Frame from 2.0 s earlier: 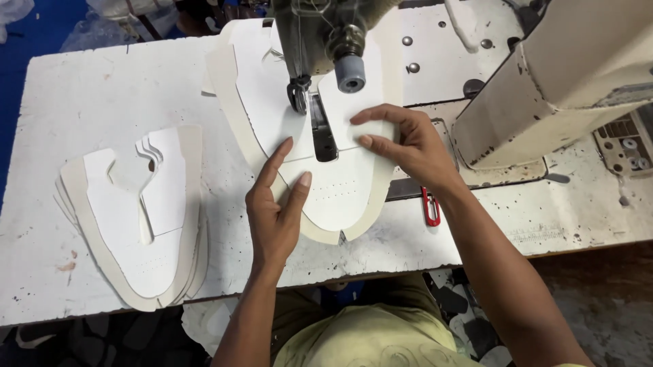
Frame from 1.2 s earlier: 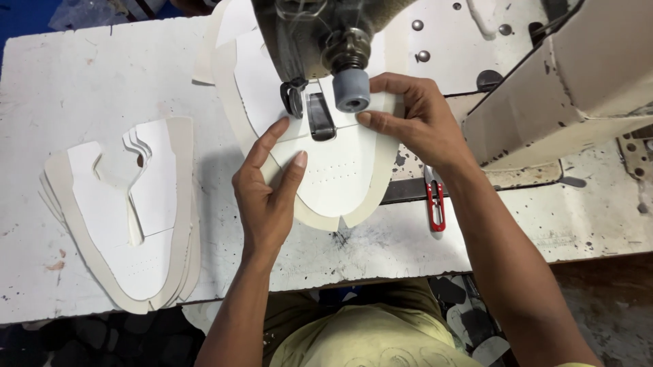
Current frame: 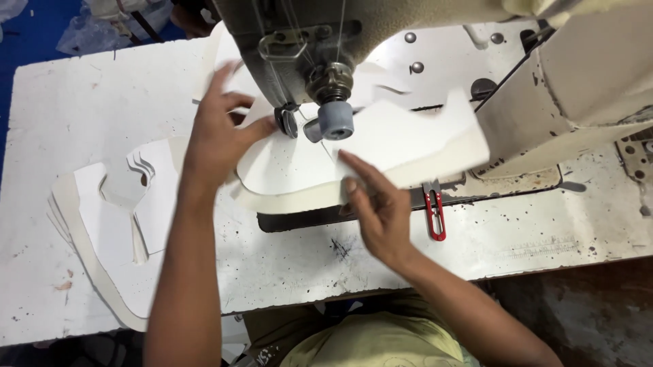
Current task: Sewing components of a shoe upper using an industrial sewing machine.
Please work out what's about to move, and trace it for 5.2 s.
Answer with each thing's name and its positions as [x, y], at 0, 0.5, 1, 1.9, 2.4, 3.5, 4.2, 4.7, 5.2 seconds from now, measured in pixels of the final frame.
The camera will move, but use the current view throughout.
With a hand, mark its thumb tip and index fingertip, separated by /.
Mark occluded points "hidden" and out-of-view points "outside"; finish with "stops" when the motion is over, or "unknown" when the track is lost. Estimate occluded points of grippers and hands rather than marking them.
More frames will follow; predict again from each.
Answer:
white shoe upper with cream edging: [342, 148] [346, 160] [340, 169] [280, 158] [272, 136] stops
white shoe upper with cream edging: [120, 234] [120, 234] [120, 234] [120, 234] [120, 234] [156, 242] [106, 269] [246, 352] [318, 187]
left hand: [277, 127]/[247, 80] [323, 172]/[285, 140] [310, 151]/[294, 118] [273, 202]/[245, 147] [272, 162]/[236, 98] [152, 236]/[100, 240] [100, 267]/outside outside [280, 183]/[256, 153]
right hand: [351, 180]/[342, 158] [332, 208]/[335, 164] [400, 154]/[408, 127] [424, 94]/[425, 82] unknown

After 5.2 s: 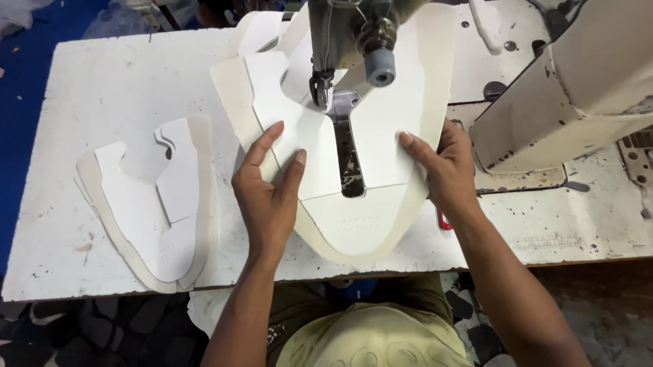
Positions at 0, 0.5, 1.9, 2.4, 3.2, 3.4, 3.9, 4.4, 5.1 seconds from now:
white shoe upper with cream edging: [342, 158] [335, 133] [355, 92] [355, 92] [356, 171] [356, 170] [348, 141] [344, 127] [366, 133]
red thread snips: [444, 219] [444, 219] hidden [453, 95] [463, 128] [467, 138] [476, 168] stops
left hand: [302, 157]/[282, 128] [301, 141]/[278, 111] [235, 18]/[225, 21] [224, 39]/[206, 41] [335, 182]/[316, 150] [334, 177]/[316, 146] [328, 148]/[311, 120] [321, 123]/[311, 97] [306, 167]/[242, 141]
right hand: [404, 139]/[405, 128] [389, 119]/[391, 114] [374, 51]/[385, 45] [437, 120]/[451, 115] [402, 143]/[403, 108] [392, 142]/[384, 124] [384, 114]/[380, 94] [386, 109]/[380, 101] [365, 183]/[362, 147]

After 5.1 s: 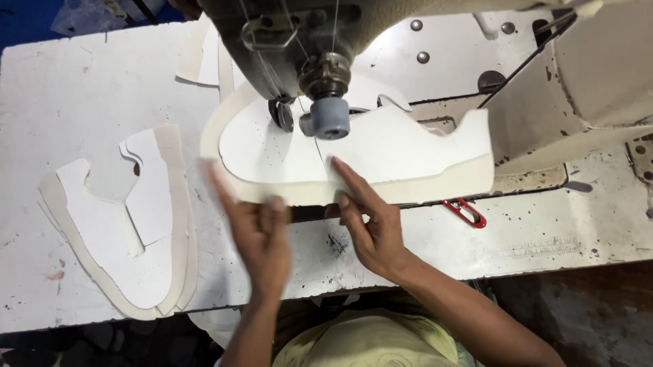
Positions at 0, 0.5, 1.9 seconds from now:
white shoe upper with cream edging: [337, 151] [343, 161] [256, 130]
left hand: [274, 190]/[203, 163] [308, 149]/[275, 115] [255, 156]/[220, 90]
right hand: [342, 201]/[336, 162] [349, 257]/[343, 203] unknown

